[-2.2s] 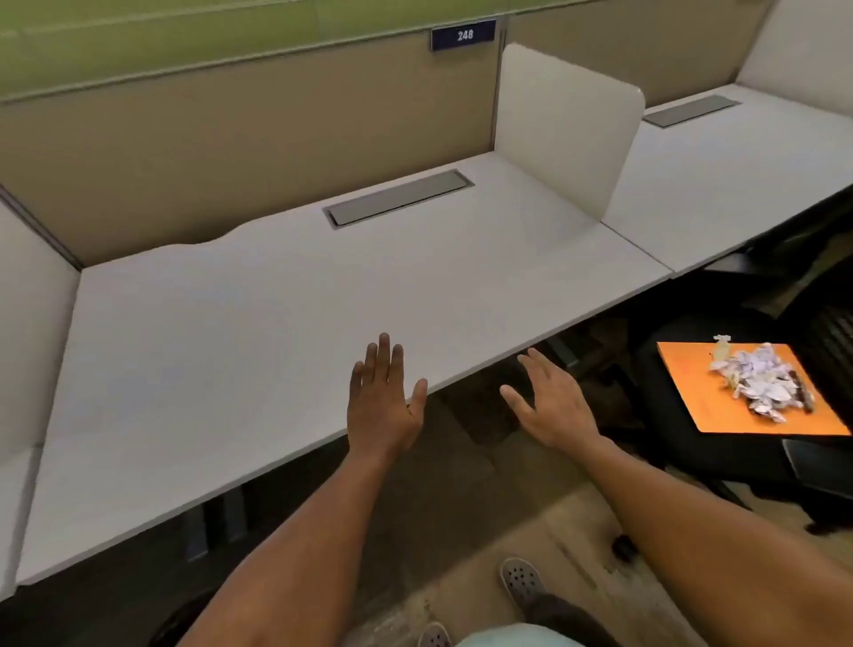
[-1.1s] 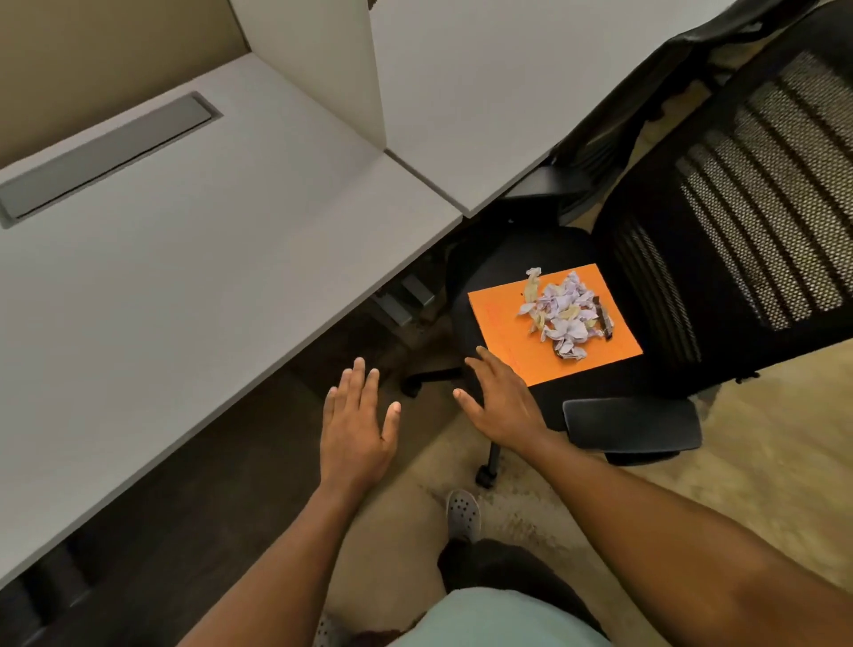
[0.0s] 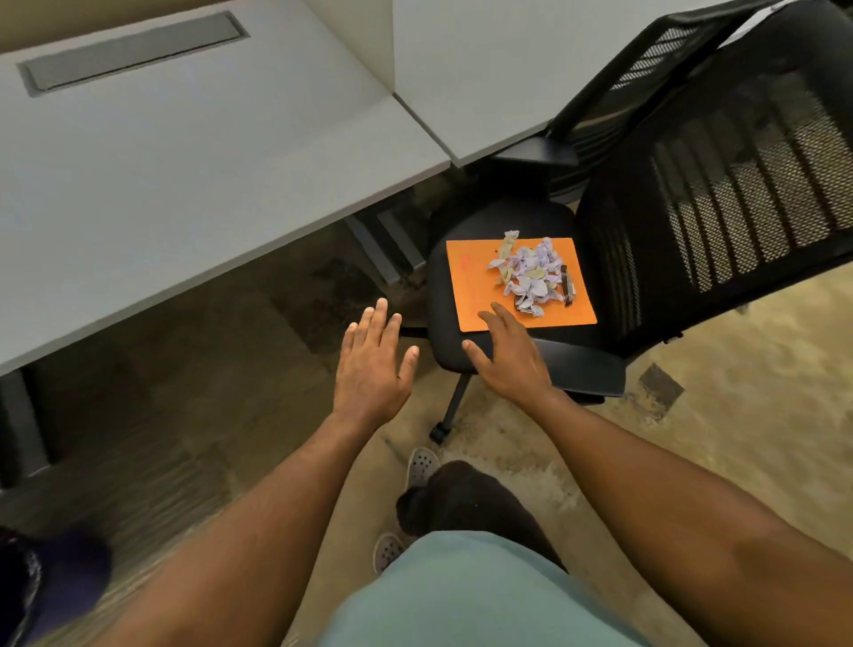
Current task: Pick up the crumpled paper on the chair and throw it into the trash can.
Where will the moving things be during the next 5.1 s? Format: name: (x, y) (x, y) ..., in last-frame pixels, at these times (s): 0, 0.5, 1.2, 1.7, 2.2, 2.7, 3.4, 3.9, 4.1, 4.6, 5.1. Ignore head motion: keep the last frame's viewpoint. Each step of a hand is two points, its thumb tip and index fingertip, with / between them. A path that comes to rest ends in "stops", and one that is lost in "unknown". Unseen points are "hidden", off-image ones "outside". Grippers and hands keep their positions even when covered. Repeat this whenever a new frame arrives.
crumpled cream and white paper scraps: hidden hidden hidden (517, 285) (517, 287) (519, 260) (479, 272) (343, 327) (264, 361) (127, 395) outside
crumpled white paper scraps: hidden hidden hidden (544, 289) (540, 290) (556, 263) (572, 267) (419, 293) (328, 311) (171, 354) outside
left hand: (413, 347)/(394, 314) (496, 300)/(480, 275) (537, 288)/(522, 265) (527, 286)/(511, 283) (520, 288)/(510, 287) (523, 258)/(509, 269) (481, 275)/(471, 281) (341, 329)/(334, 339) (261, 361)/(257, 373) (126, 398)/(121, 413) outside
right hand: (466, 341)/(482, 312) (547, 290)/(561, 270) (541, 272)/(568, 263) (534, 292)/(544, 286) (536, 294)/(544, 290) (555, 263)/(560, 264) (580, 262)/(578, 271) (424, 279)/(426, 289) (329, 300)/(336, 309) (164, 337)/(178, 343) outside/(5, 467)

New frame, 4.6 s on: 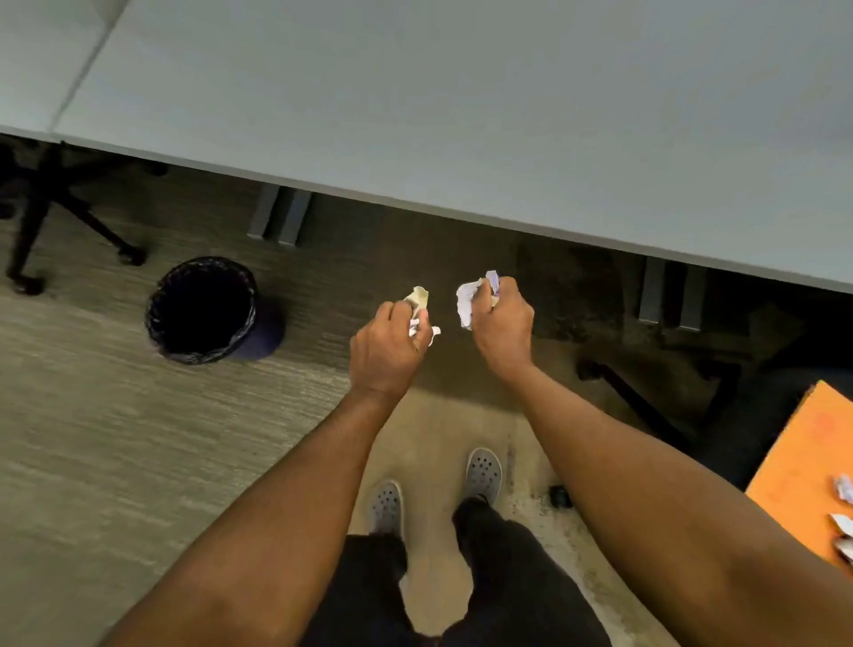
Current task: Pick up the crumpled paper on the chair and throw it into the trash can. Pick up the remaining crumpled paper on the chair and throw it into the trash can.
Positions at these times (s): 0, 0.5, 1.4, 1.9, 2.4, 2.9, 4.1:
crumpled cream and white paper scraps: (420, 312) (229, 296) (189, 318) hidden hidden hidden hidden
crumpled white paper scraps: (475, 297) (288, 276) (197, 302) hidden hidden hidden hidden
left hand: (418, 314)/(405, 324) (228, 292)/(224, 307) (168, 308)/(169, 312) (190, 325)/(183, 317) (243, 312)/(244, 299) (383, 327)/(389, 303) (780, 482)/(802, 446)
right hand: (485, 280)/(485, 290) (292, 261)/(295, 275) (188, 297)/(210, 291) (203, 320)/(216, 304) (255, 308)/(276, 293) (409, 325)/(436, 311) outside

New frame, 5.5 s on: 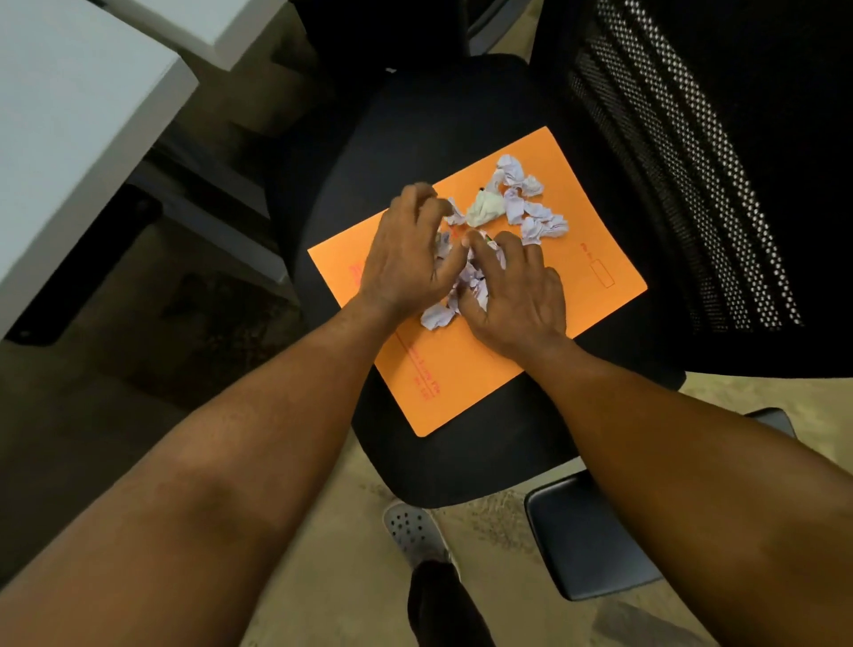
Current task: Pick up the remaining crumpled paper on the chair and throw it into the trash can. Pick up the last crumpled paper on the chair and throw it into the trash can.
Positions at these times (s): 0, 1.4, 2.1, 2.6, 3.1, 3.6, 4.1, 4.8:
small wad of crumpled paper: (443, 240) (426, 262) outside outside outside outside hidden hidden
crumpled white paper and foil scraps: (475, 273) (503, 266) (9, 619) outside outside outside hidden hidden
left hand: (463, 235)/(447, 210) (427, 256)/(417, 268) outside outside outside outside outside outside
right hand: (465, 287)/(478, 235) (512, 248)/(514, 281) outside/(39, 599) outside outside outside outside outside

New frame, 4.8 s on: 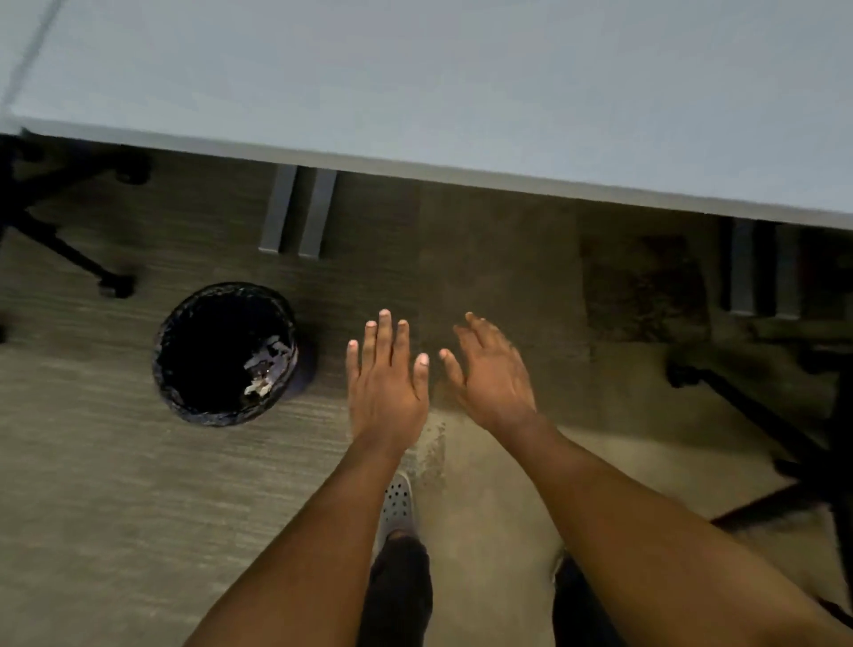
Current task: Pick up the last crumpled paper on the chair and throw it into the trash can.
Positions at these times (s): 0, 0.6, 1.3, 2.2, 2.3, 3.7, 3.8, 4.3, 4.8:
crumpled pale yellow paper: outside outside outside outside outside (612, 369) (552, 369) (275, 397) (174, 351)
crumpled lavender-white paper: outside outside outside outside outside (648, 339) (582, 337) (302, 362) (189, 328)
left hand: (419, 355)/(399, 324) outside/(847, 355) outside outside outside (607, 340)/(594, 364) (547, 342)/(538, 368) (247, 371)/(264, 401) (166, 341)/(171, 346)
right hand: (445, 351)/(457, 327) outside outside outside outside (655, 345)/(655, 352) (590, 344)/(590, 348) (317, 367)/(316, 375) (194, 325)/(209, 330)

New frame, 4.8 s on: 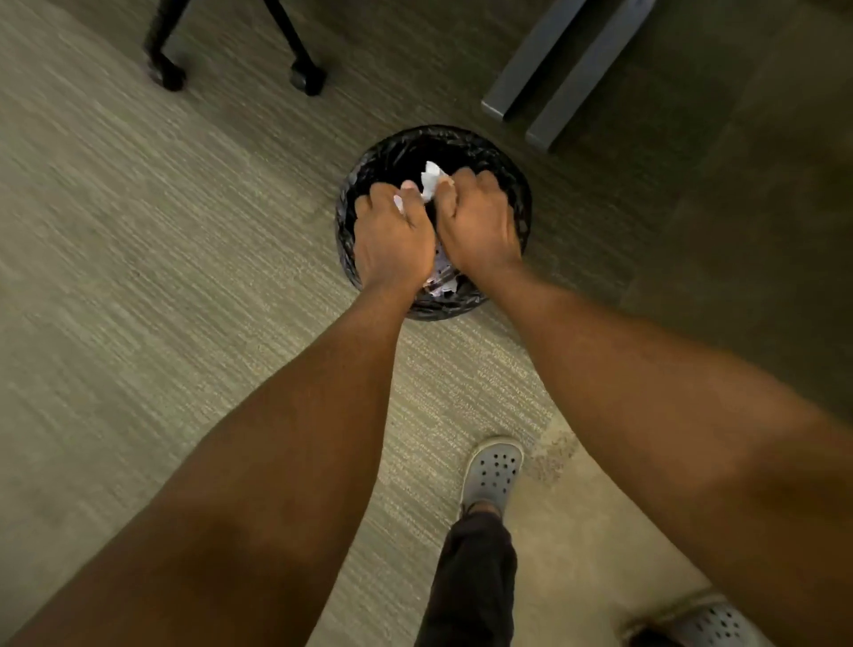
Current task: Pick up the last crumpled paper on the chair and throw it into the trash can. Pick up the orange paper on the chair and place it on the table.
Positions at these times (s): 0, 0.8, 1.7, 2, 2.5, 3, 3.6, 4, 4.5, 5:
left hand: (403, 184)/(394, 194) (532, 343)/(495, 298) unknown
right hand: (447, 179)/(449, 195) (598, 346)/(611, 308) unknown

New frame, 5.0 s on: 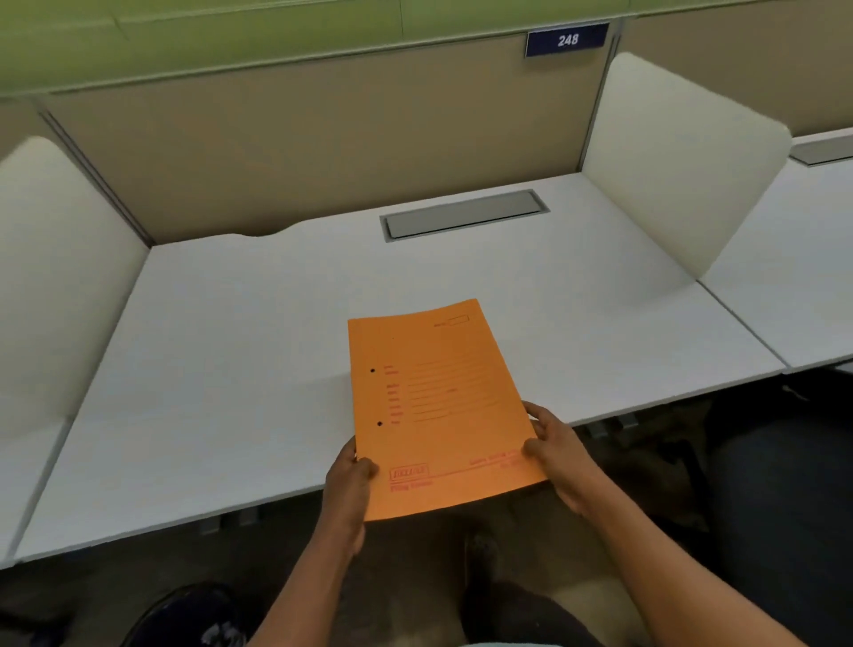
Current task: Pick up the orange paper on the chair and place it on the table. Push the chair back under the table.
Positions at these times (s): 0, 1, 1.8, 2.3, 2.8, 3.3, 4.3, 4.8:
orange paper folder: (437, 406) (343, 264) (341, 251) (342, 252) (342, 252) (342, 252) (342, 252) hidden
left hand: (375, 466)/(378, 435) (300, 295)/(300, 281) (320, 281)/(300, 275) (321, 302)/(295, 292) (340, 350)/(318, 336) (377, 435)/(353, 406) outside outside
right hand: (523, 448)/(517, 404) (383, 272)/(391, 254) (371, 282)/(381, 260) (382, 297)/(394, 274) (394, 330)/(406, 306) (422, 421)/(437, 379) outside outside

